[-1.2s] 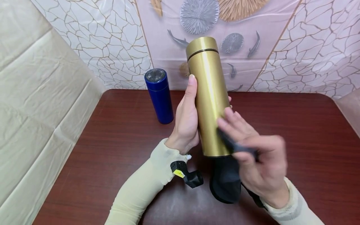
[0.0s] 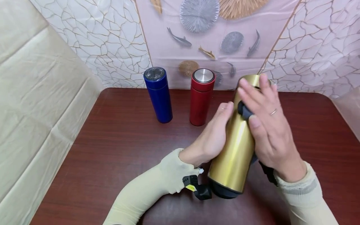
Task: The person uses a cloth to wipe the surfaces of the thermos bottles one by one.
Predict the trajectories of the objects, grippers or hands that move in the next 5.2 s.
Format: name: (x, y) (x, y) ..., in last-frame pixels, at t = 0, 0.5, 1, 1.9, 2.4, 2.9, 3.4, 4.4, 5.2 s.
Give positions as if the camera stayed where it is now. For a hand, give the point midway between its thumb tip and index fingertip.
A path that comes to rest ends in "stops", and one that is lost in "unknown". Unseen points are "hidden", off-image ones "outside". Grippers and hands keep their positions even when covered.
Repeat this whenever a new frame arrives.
gold thermos bottle: (239, 137) (249, 154) (237, 142) (238, 137) (237, 132) (217, 107) (210, 104) (251, 148) (239, 127)
dark gray and yellow cloth: (247, 114) (270, 158) (267, 89) (277, 95) (234, 112) (223, 127) (226, 127) (264, 101) (248, 110)
left hand: (239, 106) (252, 124) (240, 112) (243, 113) (229, 99) (214, 81) (206, 75) (253, 115) (236, 93)
right hand: (248, 104) (283, 85) (251, 106) (283, 91) (241, 115) (220, 152) (209, 161) (268, 99) (245, 125)

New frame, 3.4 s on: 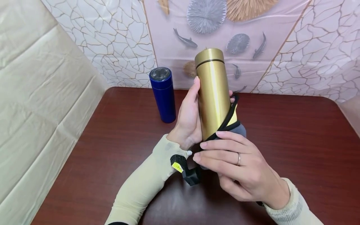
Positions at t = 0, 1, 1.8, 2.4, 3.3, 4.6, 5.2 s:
gold thermos bottle: (215, 105) (256, 151) (244, 129) (211, 94) (250, 132) (255, 105) (250, 102)
dark gray and yellow cloth: (232, 128) (271, 103) (254, 112) (213, 146) (263, 107) (307, 139) (288, 147)
left hand: (212, 77) (259, 117) (242, 95) (202, 68) (251, 104) (257, 96) (253, 94)
right hand: (214, 163) (275, 102) (251, 127) (209, 163) (272, 104) (347, 88) (292, 103)

